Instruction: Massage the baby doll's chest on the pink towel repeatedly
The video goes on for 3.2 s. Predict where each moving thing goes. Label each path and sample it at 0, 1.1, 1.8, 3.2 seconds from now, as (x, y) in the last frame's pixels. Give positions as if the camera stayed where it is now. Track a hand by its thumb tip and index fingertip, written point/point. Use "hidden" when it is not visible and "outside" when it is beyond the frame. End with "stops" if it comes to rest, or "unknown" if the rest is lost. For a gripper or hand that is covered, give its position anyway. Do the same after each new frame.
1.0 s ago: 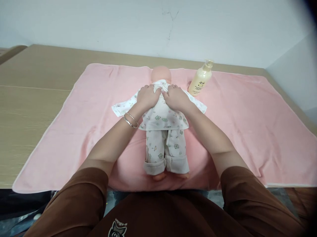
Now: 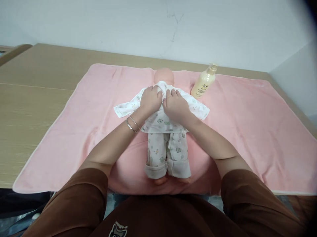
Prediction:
left hand: (160, 91)/(160, 92) (149, 89)/(155, 86) (155, 90)/(156, 84) (181, 60)/(182, 62)
right hand: (165, 98)/(165, 91) (162, 98)/(158, 87) (161, 98)/(156, 86) (204, 76)/(206, 60)

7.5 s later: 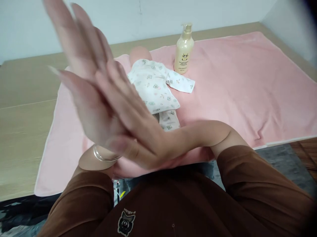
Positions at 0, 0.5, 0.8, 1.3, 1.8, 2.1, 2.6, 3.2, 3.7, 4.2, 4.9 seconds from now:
baby doll in white patterned pajamas: (156, 99) (156, 99) (156, 99) (156, 99) (145, 104) stops
right hand: (94, 135)/(84, 75) (121, 90)/(104, 25) (118, 127)/(94, 77) (143, 69)/(133, 62) (145, 74)/(151, 65) (141, 78)/(136, 70) (143, 74)/(140, 68) (148, 71)/(150, 65) (147, 70)/(152, 70) (144, 71)/(151, 72) (144, 73)/(149, 75)

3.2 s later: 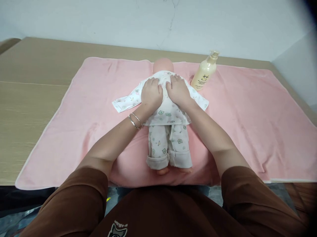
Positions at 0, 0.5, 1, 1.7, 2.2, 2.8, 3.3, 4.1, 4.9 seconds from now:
left hand: (159, 84)/(160, 80) (160, 88)/(158, 83) (161, 88)/(158, 87) (160, 83)/(159, 85) (160, 84)/(158, 86) (160, 84)/(159, 87) (159, 84)/(159, 86) (159, 82)/(158, 84) (156, 79)/(159, 89)
right hand: (168, 82)/(171, 76) (169, 81)/(171, 82) (166, 81)/(170, 83) (165, 83)/(167, 85) (165, 88)/(166, 94) (164, 86)/(166, 90) (164, 87)/(166, 92) (165, 85)/(167, 83) (167, 92)/(167, 93)

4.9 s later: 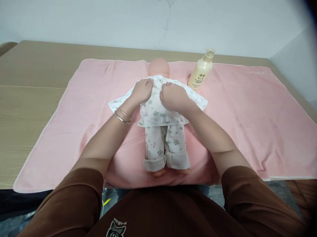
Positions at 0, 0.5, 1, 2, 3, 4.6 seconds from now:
left hand: (152, 79)/(155, 89) (155, 82)/(155, 86) (160, 85)/(160, 78) unknown
right hand: (163, 92)/(164, 93) (159, 89)/(163, 88) (159, 86)/(162, 81) (158, 84)/(156, 71) (157, 85)/(154, 74) (200, 62)/(200, 48)

